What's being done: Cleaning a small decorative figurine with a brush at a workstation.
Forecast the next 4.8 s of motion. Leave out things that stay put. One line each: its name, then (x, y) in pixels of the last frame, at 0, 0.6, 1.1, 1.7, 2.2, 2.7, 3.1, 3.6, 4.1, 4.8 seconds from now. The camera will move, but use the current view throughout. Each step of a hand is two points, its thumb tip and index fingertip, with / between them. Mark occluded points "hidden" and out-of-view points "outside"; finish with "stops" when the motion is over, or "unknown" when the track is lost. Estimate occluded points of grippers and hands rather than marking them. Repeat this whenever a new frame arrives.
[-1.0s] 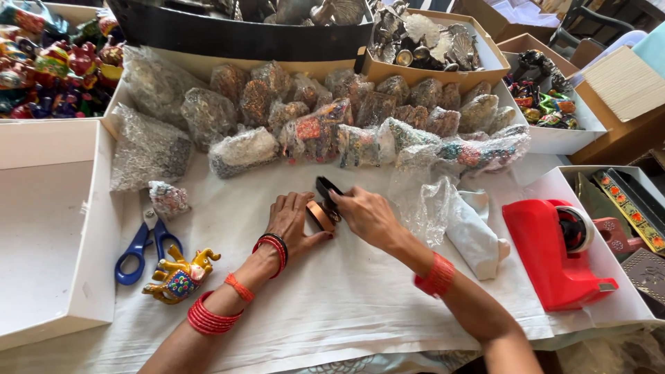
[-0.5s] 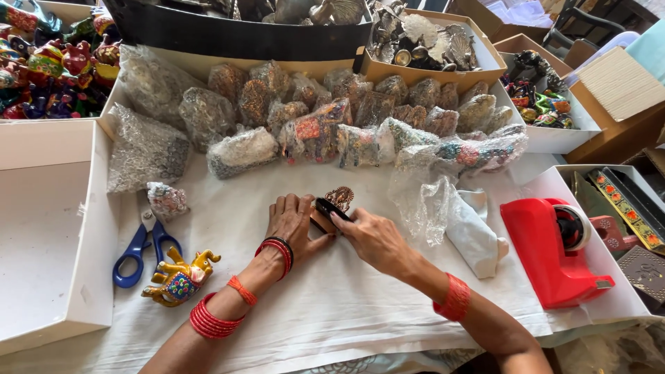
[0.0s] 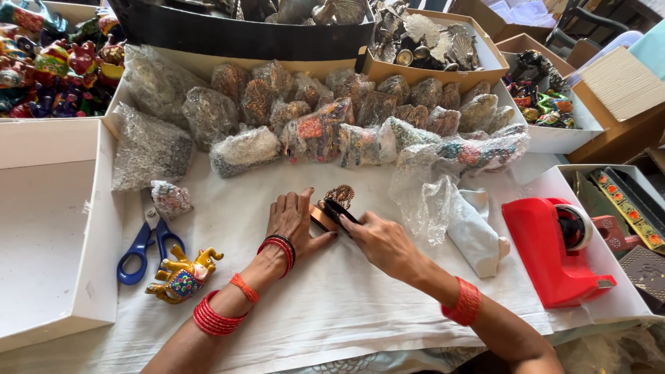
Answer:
black cleaning brush: (339, 213) (333, 199) (332, 174) (336, 171) (339, 195) (343, 220) (338, 171) (339, 175) (334, 212) (336, 215)
right hand: (349, 233)/(339, 213) (343, 218)/(335, 200) (341, 189)/(335, 174) (343, 186)/(337, 168) (349, 210)/(344, 193) (351, 239)/(341, 217) (346, 187)/(340, 171) (347, 189)/(342, 173) (344, 231)/(334, 212) (346, 233)/(336, 214)

